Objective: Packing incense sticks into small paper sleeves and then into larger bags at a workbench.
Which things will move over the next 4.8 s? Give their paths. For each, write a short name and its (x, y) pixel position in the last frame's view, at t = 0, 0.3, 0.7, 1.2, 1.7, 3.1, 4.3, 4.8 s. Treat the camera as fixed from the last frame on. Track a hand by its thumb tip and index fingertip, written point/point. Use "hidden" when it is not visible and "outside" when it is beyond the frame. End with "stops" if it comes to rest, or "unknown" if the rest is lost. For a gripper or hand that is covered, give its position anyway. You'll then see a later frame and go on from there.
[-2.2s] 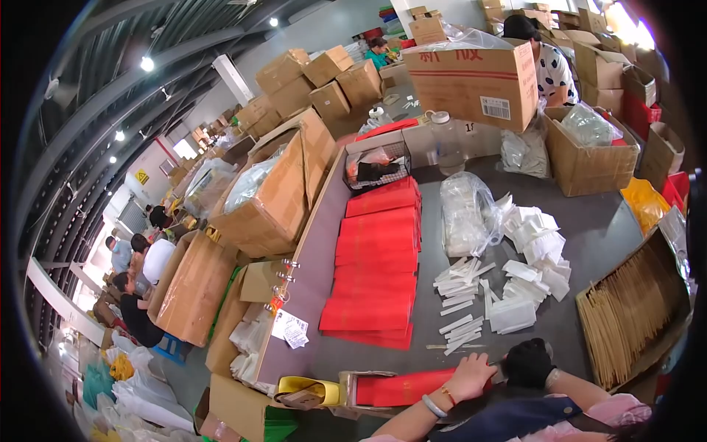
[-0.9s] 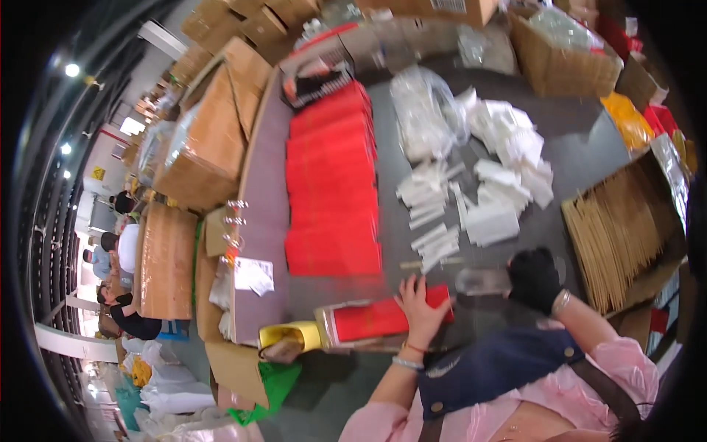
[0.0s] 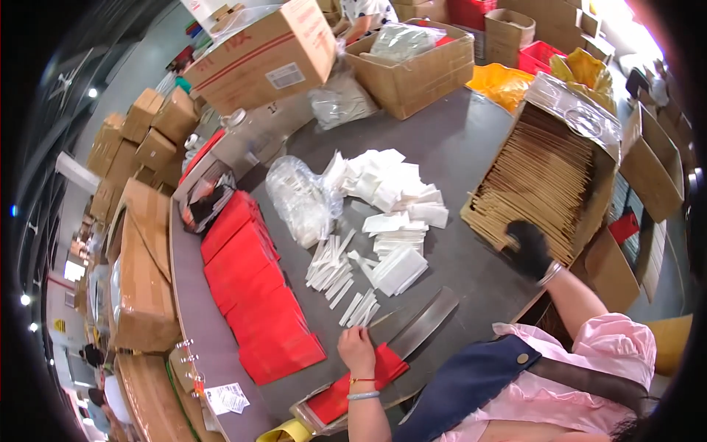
flat metal guide scoop: (424, 324) (424, 324) (424, 324) (424, 324) (424, 324) (433, 321) (436, 315) (436, 315)
red paper sleeve: (351, 389) (351, 389) (351, 389) (351, 389) (358, 381) (294, 367) stops
pair of wooden sticks: hidden hidden hidden (488, 224) (425, 322) hidden hidden hidden
folded white paper: hidden hidden (400, 266) (417, 297) (425, 327) hidden hidden hidden
folded white paper: hidden hidden hidden hidden hidden hidden (407, 266) (431, 320)
narrow white paper packet: (367, 316) (388, 297) hidden hidden hidden hidden hidden hidden
left hand: (367, 328)/(364, 329) (386, 304)/(384, 305) (396, 287)/(384, 278) (410, 309)/(402, 312) (419, 354)/(397, 334) (403, 349)/(358, 345) (406, 290)/(397, 288) (418, 342)/(406, 325)
right hand: (501, 254)/(506, 233) (553, 218)/(556, 210) (554, 215)/(554, 207) (533, 227)/(530, 219) (451, 306)/(447, 301) (441, 341)/(427, 315) (558, 217)/(556, 204) (504, 247)/(496, 238)

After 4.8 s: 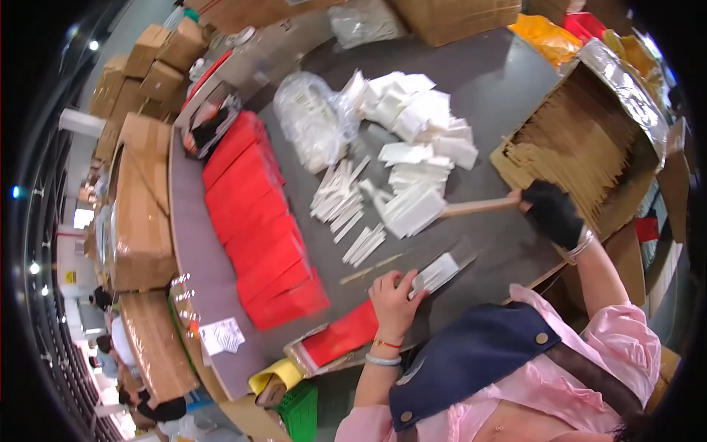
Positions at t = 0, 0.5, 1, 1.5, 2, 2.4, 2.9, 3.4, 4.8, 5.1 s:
flat metal guide scoop: (453, 272) (453, 272) (435, 266) (447, 268) (432, 281) (438, 273) (438, 273) (438, 273) (427, 249) (428, 256)
red paper sleeve: (353, 330) (358, 329) (345, 321) (291, 307) stops
pair of wooden sticks: (482, 206) (441, 266) hidden hidden hidden hidden hidden hidden hidden hidden
folded white paper: hidden hidden hidden hidden hidden hidden (421, 214) (430, 275) hidden hidden
narrow white paper packet: hidden hidden hidden hidden (375, 246) (378, 231) hidden hidden hidden hidden
left hand: (421, 294)/(411, 275) (423, 304)/(406, 276) (396, 302)/(399, 289) (405, 298)/(363, 285) (369, 264)/(360, 259) (400, 240)/(395, 237) (416, 239)/(408, 233) (410, 309)/(391, 283) (413, 305)/(409, 281) (413, 305)/(405, 286)
right hand: (527, 208)/(521, 197) (467, 252)/(464, 245) (460, 276)/(449, 244) (461, 284)/(455, 251) (453, 269)/(446, 240) (581, 187)/(584, 179) (595, 179)/(596, 169) (476, 254)/(471, 245) (458, 265)/(463, 243) (458, 272)/(460, 246)

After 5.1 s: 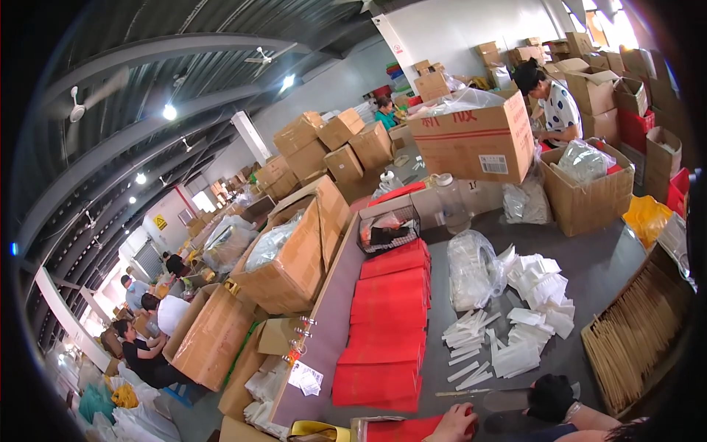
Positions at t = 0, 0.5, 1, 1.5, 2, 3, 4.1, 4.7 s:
flat metal guide scoop: (508, 399) (517, 408) (505, 419) (504, 416) (504, 416) (504, 416) (503, 409) (518, 401)
red paper sleeve: (414, 430) (376, 398) (376, 398) (376, 398) (376, 398) (376, 398) hidden hidden
red paper sleeve: hidden (412, 432) (412, 434) (410, 433) (410, 433) (402, 433) (396, 423) (383, 398)
left hand: (473, 437)/(475, 419) (475, 422)/(450, 408) (476, 424)/(451, 407) (464, 388)/(461, 380) (469, 391)/(468, 390) (479, 425)/(478, 407) (461, 428)/(473, 414) (470, 425)/(443, 405)
right hand: (525, 416)/(535, 397) (522, 423)/(530, 400) (510, 431)/(516, 407) (567, 380)/(572, 358) (647, 350)/(649, 347) (559, 389)/(555, 382) (513, 422)/(514, 397) (521, 420)/(527, 394)

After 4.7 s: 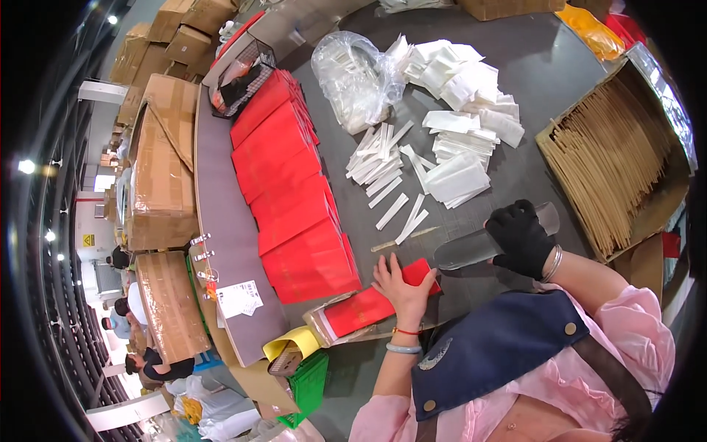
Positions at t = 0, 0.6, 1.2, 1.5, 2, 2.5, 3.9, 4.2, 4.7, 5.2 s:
flat metal guide scoop: (482, 245) (495, 253) stops
red paper sleeve: (373, 303) (437, 293) (437, 293) (437, 293) (437, 293) (437, 293) (437, 293) (387, 303) (379, 308) (385, 298)
single wooden stick: hidden hidden hidden hidden (625, 153) (624, 271) hidden hidden hidden hidden
pair of wooden sticks: hidden hidden hidden hidden hidden hidden hidden hidden (497, 226) (480, 248)
folded white paper: hidden hidden hidden hidden hidden hidden (471, 228) (473, 251) (471, 257) (476, 252)
narrow white paper packet: hidden (413, 220) (436, 217) (429, 222) (433, 215) (440, 204) hidden hidden hidden hidden
left hand: (435, 273)/(393, 256) (405, 233)/(401, 232) (430, 227)/(426, 228) (421, 234)/(417, 235) (426, 230)/(423, 228) (442, 213)/(438, 211) (460, 246)/(455, 242) (460, 265)/(457, 262) (451, 278)/(441, 262) (457, 279)/(445, 249)
right hand: (494, 263)/(491, 229) (543, 230)/(545, 211) (623, 187)/(623, 185) (620, 187)/(621, 184) (632, 217)/(638, 214) (622, 288)/(627, 283) (615, 194)/(618, 190) (618, 188)/(618, 175) (556, 226)/(549, 216) (502, 239)/(500, 234)

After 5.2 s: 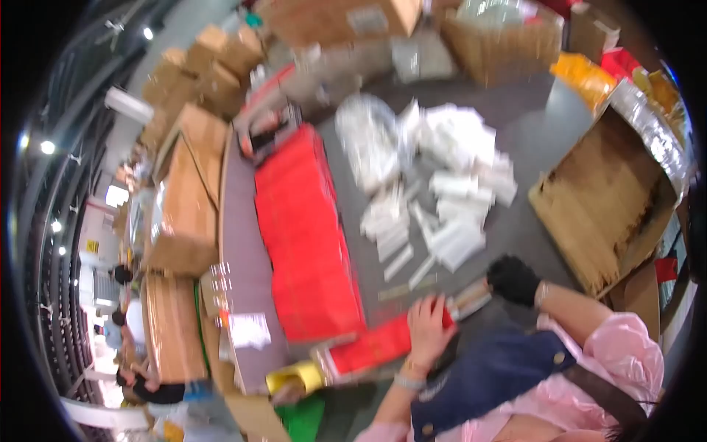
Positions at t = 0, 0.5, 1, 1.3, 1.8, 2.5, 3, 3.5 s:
flat metal guide scoop: (475, 298) (476, 303) (493, 278) (475, 290) (447, 312) (481, 300) stops
red paper sleeve: (384, 341) (386, 338) (316, 320) (324, 327) stops
red paper sleeve: hidden hidden (392, 333) (376, 346) (375, 342) (393, 352) (393, 352) (371, 354)
pair of wooden sticks: hidden hidden hidden hidden hidden hidden (587, 177) (477, 255)
folded white paper: hidden hidden hidden hidden hidden (453, 242) (450, 249) (463, 300)
left hand: (452, 326)/(440, 299) (449, 322)/(454, 299) (380, 305)/(373, 290) (435, 318)/(400, 305) (430, 299)/(407, 285) (451, 258)/(441, 254) (439, 267)/(432, 263) (455, 308)/(447, 300)
right hand: (492, 289)/(491, 285) (478, 311)/(471, 286) (505, 296)/(508, 268) (495, 305)/(491, 274) (462, 318)/(456, 286) (595, 232)/(596, 223) (606, 218)/(608, 208) (520, 256)/(514, 248)

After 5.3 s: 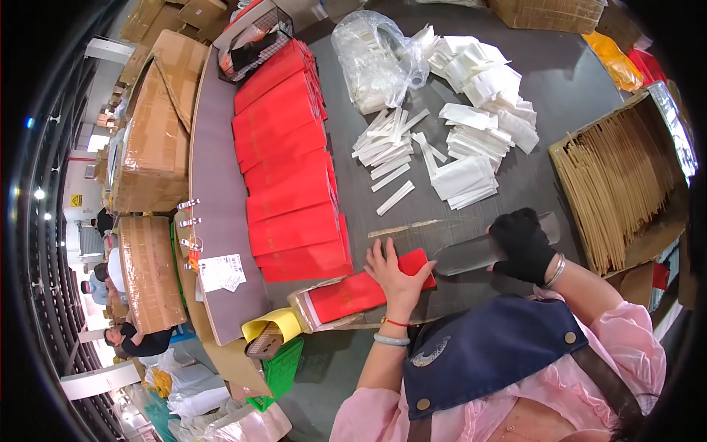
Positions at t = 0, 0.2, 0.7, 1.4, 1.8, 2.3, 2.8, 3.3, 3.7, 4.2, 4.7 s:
flat metal guide scoop: (482, 252) (450, 258) (479, 246) (479, 246) (479, 246) (479, 246) (479, 246) (478, 230) (484, 239) (439, 251) (458, 244)
red paper sleeve: (365, 291) (368, 285) (361, 287) (361, 287) (361, 287) (365, 287) (376, 284) (338, 255) (306, 263) stops
red paper sleeve: hidden hidden hidden hidden hidden hidden hidden (393, 284) (366, 289) (360, 285) (396, 274)
pair of wooden sticks: hidden hidden hidden hidden (603, 168) (475, 245) (460, 247) hidden hidden hidden hidden
folded white paper: hidden hidden hidden (461, 175) (457, 183) (467, 250) (459, 249) hidden hidden hidden hidden
left hand: (432, 264)/(389, 240) (426, 246)/(392, 223) (396, 206)/(394, 204) (441, 194)/(431, 180) (438, 197)/(433, 189) (437, 271)/(427, 247) (450, 273)/(445, 239) (404, 251)/(411, 239) (431, 262)/(389, 241) (425, 247)/(397, 224) (398, 207)/(395, 205)
right hand: (490, 268)/(490, 231) (453, 280)/(448, 243) (620, 207)/(627, 196) (619, 209)/(622, 197) (599, 214)/(598, 213) (519, 241)/(512, 232) (477, 254)/(476, 244) (500, 252)/(504, 216) (497, 259)/(501, 222) (450, 270)/(446, 240) (613, 213)/(620, 207)

